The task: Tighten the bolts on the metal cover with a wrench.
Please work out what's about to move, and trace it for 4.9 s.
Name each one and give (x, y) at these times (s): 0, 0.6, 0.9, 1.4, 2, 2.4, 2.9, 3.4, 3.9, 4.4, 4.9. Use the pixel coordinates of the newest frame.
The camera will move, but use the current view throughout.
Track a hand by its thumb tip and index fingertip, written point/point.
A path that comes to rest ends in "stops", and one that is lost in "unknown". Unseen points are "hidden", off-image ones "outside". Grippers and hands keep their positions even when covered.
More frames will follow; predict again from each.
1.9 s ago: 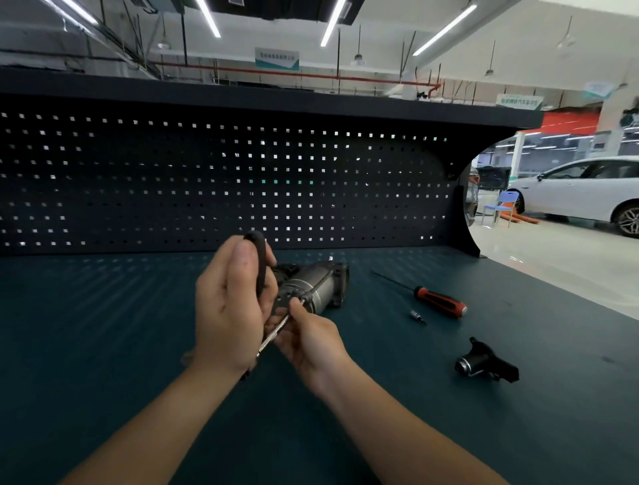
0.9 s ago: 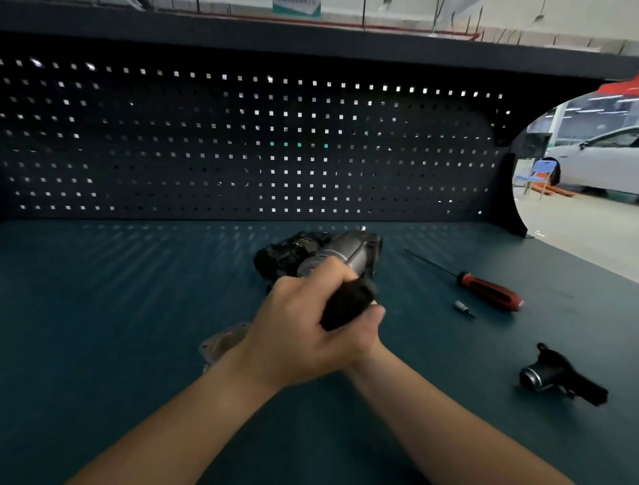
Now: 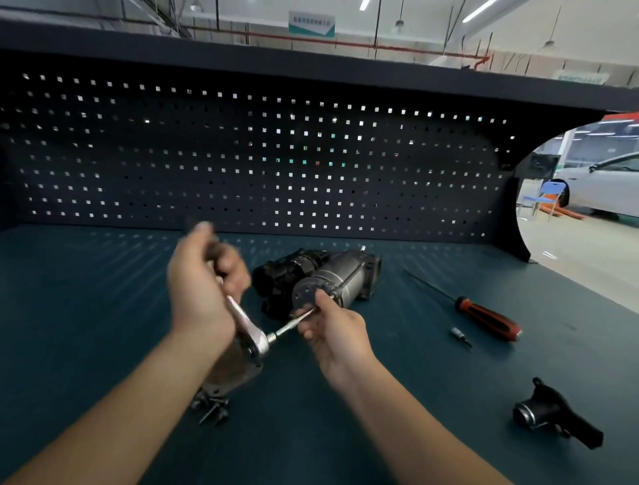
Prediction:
ratchet wrench with black handle and extension: (230, 303) (270, 283) (242, 294) (219, 302) (227, 296) (235, 313) (241, 312) (287, 334) (220, 348) (262, 355) (219, 355)
left hand: (209, 226)/(210, 254) (302, 225)/(309, 203) (248, 208)/(250, 206) (193, 224)/(200, 235) (198, 221)/(213, 236) (239, 240)/(223, 248) (251, 234)/(238, 242) (342, 329)/(325, 317) (217, 287)/(200, 305) (305, 301)/(266, 337) (196, 286)/(195, 320)
right hand: (311, 294)/(301, 307) (307, 297)/(306, 301) (305, 289)/(299, 306) (304, 292)/(299, 302) (313, 290)/(306, 299) (310, 296)/(300, 310) (359, 300)/(357, 286) (326, 336)/(315, 270) (326, 341)/(316, 273) (327, 337)/(315, 273) (334, 339)/(312, 266)

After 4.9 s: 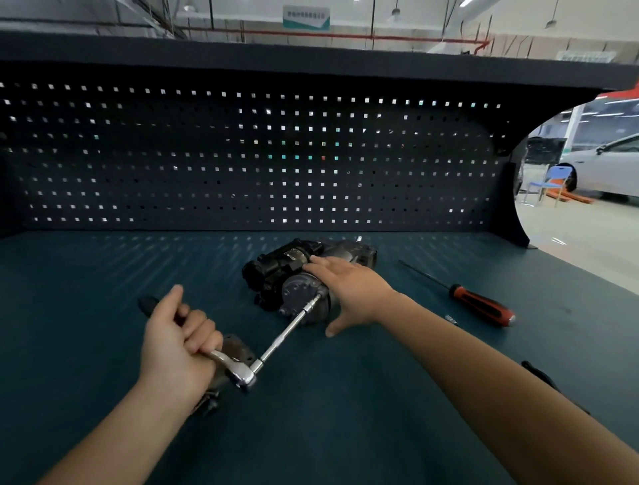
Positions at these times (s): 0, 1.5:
ratchet wrench with black handle and extension: (205, 349) (251, 336)
left hand: (180, 283)/(179, 316) (288, 309)/(256, 335)
right hand: (325, 331)/(302, 260) (305, 257)/(297, 262)

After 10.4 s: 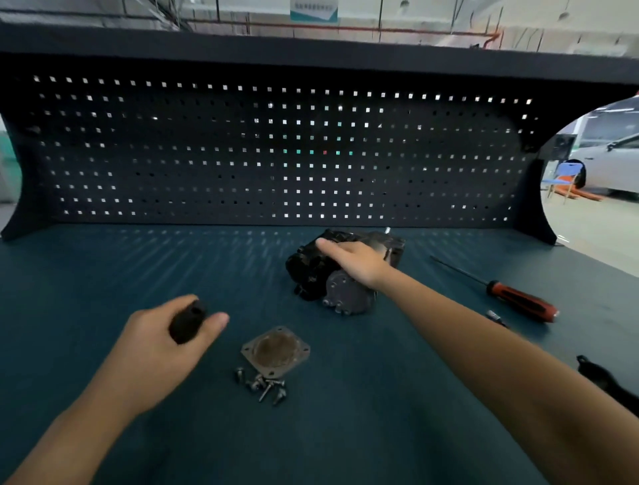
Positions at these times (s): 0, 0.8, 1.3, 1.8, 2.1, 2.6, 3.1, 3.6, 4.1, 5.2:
ratchet wrench with black handle and extension: (175, 335) (152, 382) (158, 389) stops
black and silver pump body: (342, 268) (385, 290) (378, 291) (390, 287) (390, 294) (394, 313) (452, 323) (425, 322) (433, 323) (493, 400)
left hand: (228, 314)/(192, 340) (244, 367)/(232, 370) (296, 330)/(300, 324) (382, 281)/(379, 286) (386, 286)/(359, 284) (363, 308)/(367, 295) (445, 309)/(451, 250) (399, 241)/(405, 233) (396, 267)/(411, 284) (503, 367)/(468, 362)
right hand: (316, 243)/(321, 250) (382, 255)/(388, 260) (386, 317)/(404, 253) (415, 314)/(437, 281) (403, 331)/(432, 291) (412, 380)/(428, 324) (519, 336)/(515, 320) (454, 217)/(456, 214) (443, 228)/(435, 241) (564, 285)/(548, 293)

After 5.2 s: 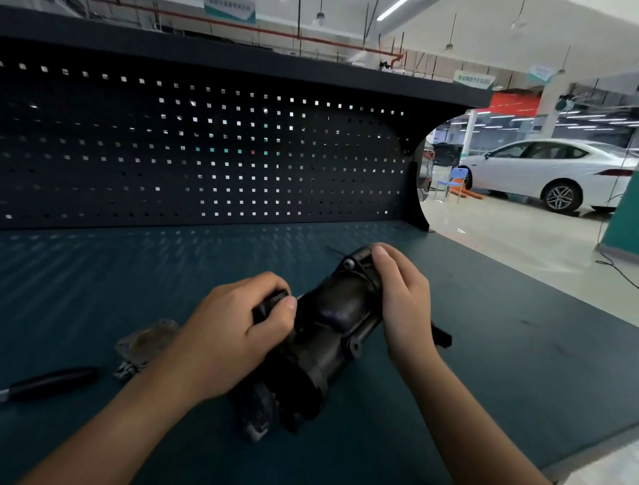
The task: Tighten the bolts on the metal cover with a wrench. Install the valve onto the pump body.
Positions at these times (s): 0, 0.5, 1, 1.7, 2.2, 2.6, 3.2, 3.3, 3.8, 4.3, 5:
black and silver pump body: (315, 340) (339, 374) (327, 374) (306, 308) (302, 305) (276, 307) stops
black valve with metal sleeve: (441, 337) (441, 337) (441, 337) (441, 337) (429, 328) (362, 252) (223, 231) (213, 229) (221, 236) (226, 266) (226, 277)
left hand: (290, 303)/(290, 311) (329, 370)/(319, 357) (288, 406)/(283, 383) (300, 322)/(302, 277) (287, 343)/(276, 275) (281, 335)/(278, 269) (207, 259)/(218, 246) (199, 255)/(213, 245) (208, 244)/(214, 231) (223, 267)/(223, 256) (226, 282)/(215, 276)
right hand: (372, 249)/(358, 255) (388, 311)/(394, 286) (374, 392)/(394, 338) (369, 303)/(385, 282) (419, 310)/(418, 314) (376, 238)/(357, 239) (247, 220)/(219, 220) (235, 216)/(208, 217) (252, 238)/(231, 226) (239, 259)/(232, 251) (233, 275)/(224, 265)

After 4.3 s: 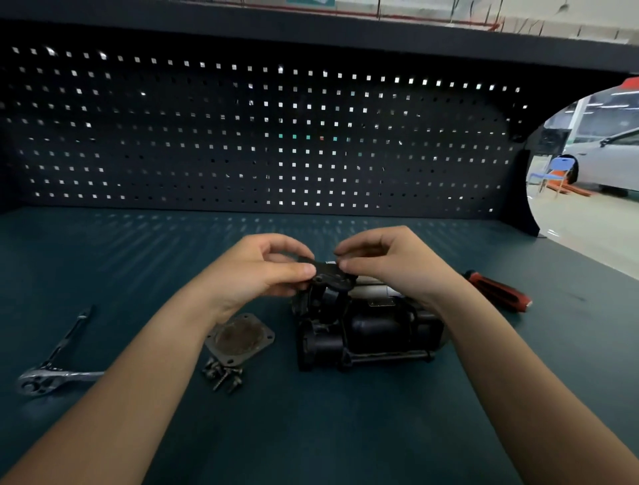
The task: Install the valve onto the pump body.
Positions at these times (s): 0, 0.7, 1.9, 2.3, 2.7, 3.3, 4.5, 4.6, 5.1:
black valve with metal sleeve: (330, 277) (328, 289) (336, 318) (336, 316) (334, 314) (330, 315) (330, 308) stops
left hand: (317, 271)/(317, 258) (318, 288)/(307, 280) (316, 288)/(339, 288) (315, 304)/(338, 287) (321, 323)/(336, 289) (323, 322)/(333, 288) (219, 353)/(227, 352) (221, 347)/(232, 347) (242, 354)/(242, 356)
right hand: (334, 263)/(329, 254) (326, 281)/(319, 269) (339, 334)/(335, 291) (357, 299)/(341, 292) (349, 292)/(344, 293) (345, 290)/(344, 298) (351, 301)/(356, 298) (348, 307)/(359, 296) (344, 311)/(357, 291)

